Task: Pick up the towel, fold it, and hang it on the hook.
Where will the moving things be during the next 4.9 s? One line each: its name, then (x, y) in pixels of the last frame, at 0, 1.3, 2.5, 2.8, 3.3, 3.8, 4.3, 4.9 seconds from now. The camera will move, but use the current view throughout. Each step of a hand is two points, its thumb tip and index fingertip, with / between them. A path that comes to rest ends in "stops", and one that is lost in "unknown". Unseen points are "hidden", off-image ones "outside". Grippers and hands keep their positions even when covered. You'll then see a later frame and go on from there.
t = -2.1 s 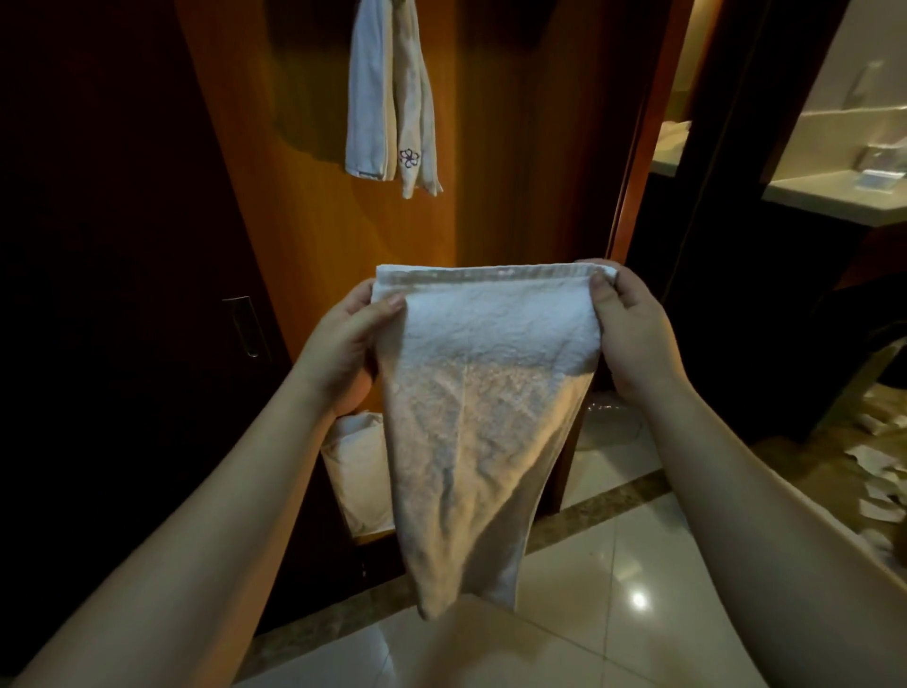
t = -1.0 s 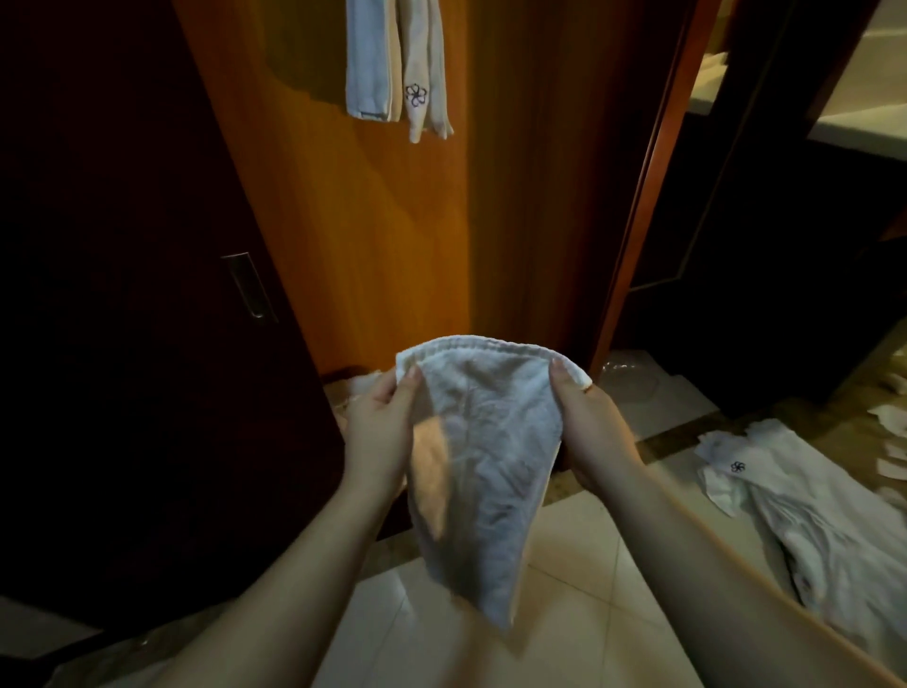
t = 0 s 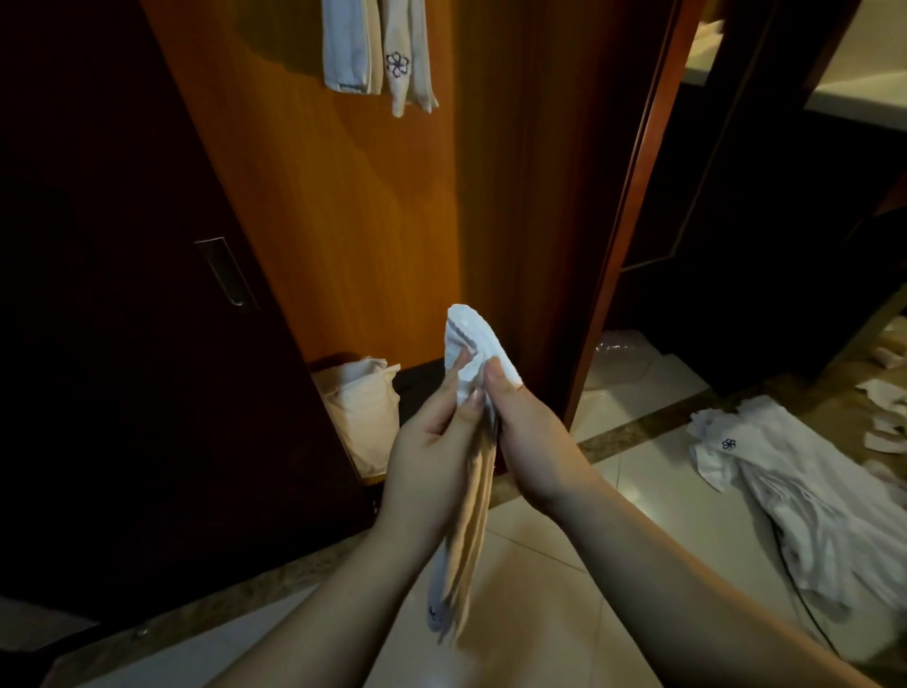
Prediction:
white towel with red flower: (475, 468) (531, 394) (531, 319) (516, 334) (504, 344) (537, 233) (531, 135) (548, 43)
left hand: (478, 388)/(491, 360) (510, 333)/(516, 331) (486, 109)/(485, 115) (477, 127)/(469, 137) (417, 207)/(434, 223) (477, 304)/(497, 310) (423, 230)/(446, 256) unknown
right hand: (485, 360)/(449, 373) (573, 168)/(509, 210) (551, 343)/(513, 316) (559, 358)/(503, 352) (551, 298)/(489, 312) (612, 128)/(534, 167) (596, 38)/(529, 99) outside/(537, 13)

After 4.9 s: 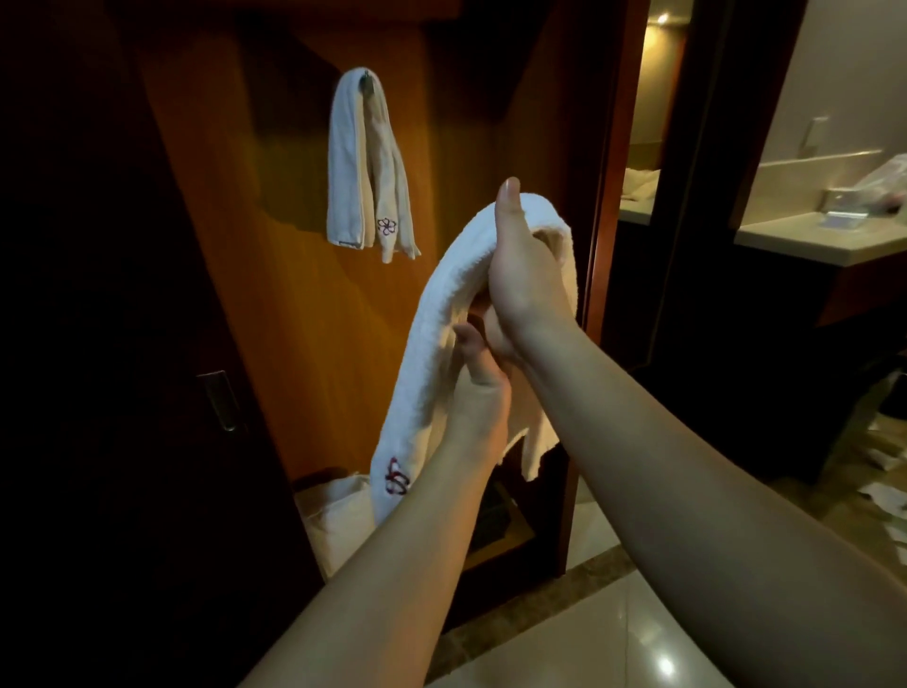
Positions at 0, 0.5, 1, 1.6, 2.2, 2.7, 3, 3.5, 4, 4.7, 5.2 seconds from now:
white towel with red flower: (475, 255) (515, 223) (387, 160) (331, 33) (343, 48) (339, 73) (337, 80) (327, 126) (317, 160) hidden hidden
right hand: (503, 182)/(468, 234) (549, 177)/(522, 217) (457, 145)/(449, 182) (389, 3)/(392, 41) (383, 19)/(387, 41) (380, 54)/(373, 78) (381, 77)/(362, 87) (395, 104)/(382, 131) (405, 227)/(414, 233) (538, 517)/(550, 507) (716, 619)/(730, 620)

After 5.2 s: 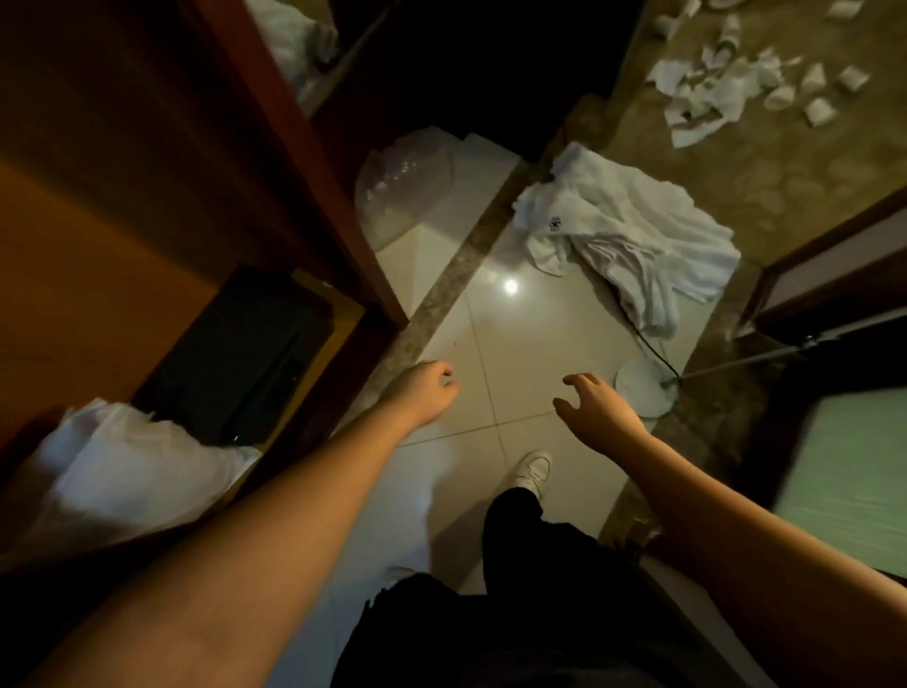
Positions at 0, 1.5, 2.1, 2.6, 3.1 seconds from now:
white towel with blue flower: (602, 260) (602, 260) (596, 246) (636, 244) (683, 166)
left hand: (455, 377)/(450, 366) (642, 225)/(639, 229) (649, 251)/(647, 255) (667, 214)/(667, 216) (707, 102)/(708, 103)
right hand: (552, 399)/(564, 379) (658, 258)/(656, 273) (641, 270)/(638, 268) (669, 260)/(668, 254) (737, 184)/(732, 177)

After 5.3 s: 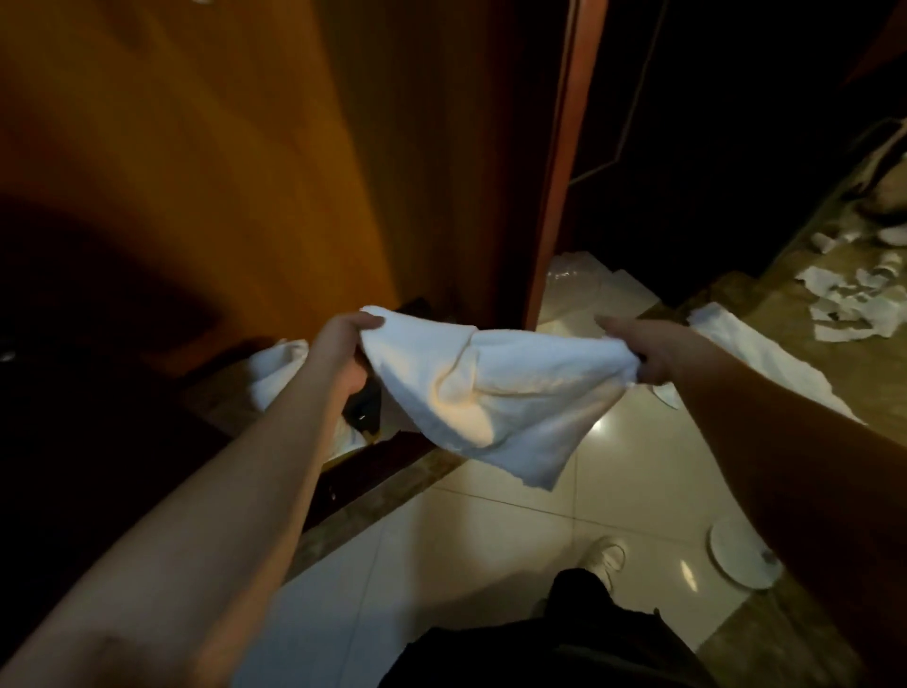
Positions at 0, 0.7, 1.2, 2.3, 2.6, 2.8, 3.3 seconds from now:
white towel with blue flower: (496, 390) (408, 421) (429, 405) (422, 454) (409, 436) stops
left hand: (388, 329)/(383, 320) (281, 371)/(284, 375) (290, 387)/(305, 365) (238, 383)/(257, 384) (200, 371)/(205, 363) (203, 365)/(215, 362) (271, 374)/(306, 370)
right hand: (603, 312)/(613, 306) (531, 328)/(516, 316) (528, 313)/(523, 292) (563, 330)/(559, 335) (581, 292)/(564, 310) (578, 279)/(560, 297) (501, 328)/(490, 344)

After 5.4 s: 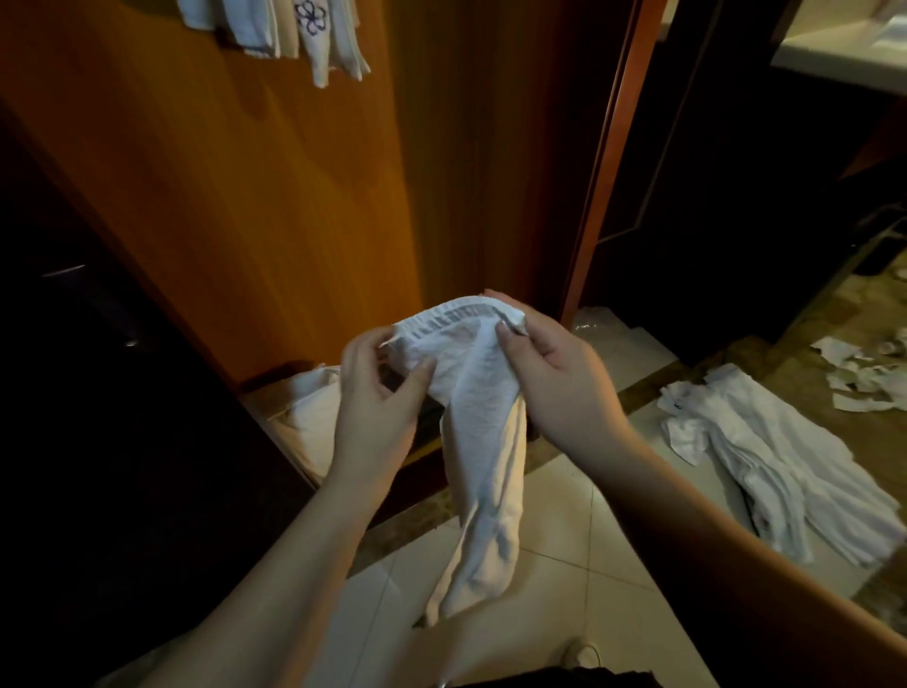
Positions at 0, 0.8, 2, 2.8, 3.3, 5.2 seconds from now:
white towel with blue flower: (482, 440) (477, 373) (434, 292) (422, 345) (440, 398) (456, 398)
left hand: (434, 354)/(408, 326) (384, 270)/(400, 254) (311, 57)/(337, 48) (321, 164)/(337, 165) (351, 300)/(365, 300) (398, 268)/(397, 249)
right hand: (500, 324)/(478, 296) (604, 236)/(576, 229) (588, 27)/(542, 59) (504, 217)/(475, 221) (509, 272)/(479, 288) (469, 280)/(462, 299)

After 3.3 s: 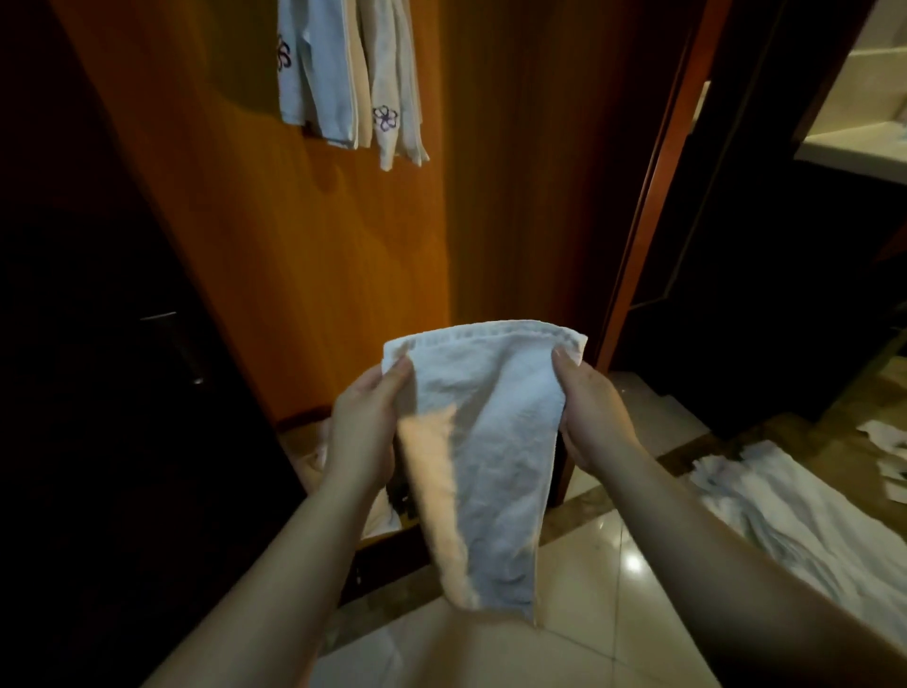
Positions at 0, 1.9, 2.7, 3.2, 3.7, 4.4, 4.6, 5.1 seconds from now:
white towel with blue flower: (482, 454) (500, 456) (500, 446) (495, 389) (499, 395) (541, 312) (543, 304) (551, 279)
left hand: (407, 357)/(419, 358) (455, 333)/(454, 316) (483, 299)/(489, 304) (465, 232)/(476, 246) (479, 180)/(492, 196) (508, 416)/(516, 387) (489, 434)/(514, 404) (468, 475)/(472, 459)
right hand: (552, 342)/(523, 353) (518, 348)/(511, 364) (560, 348)/(496, 361) (510, 359)/(502, 329) (536, 404)/(488, 383) (583, 221)/(556, 233) (605, 198)/(568, 214) (617, 184)/(585, 204)

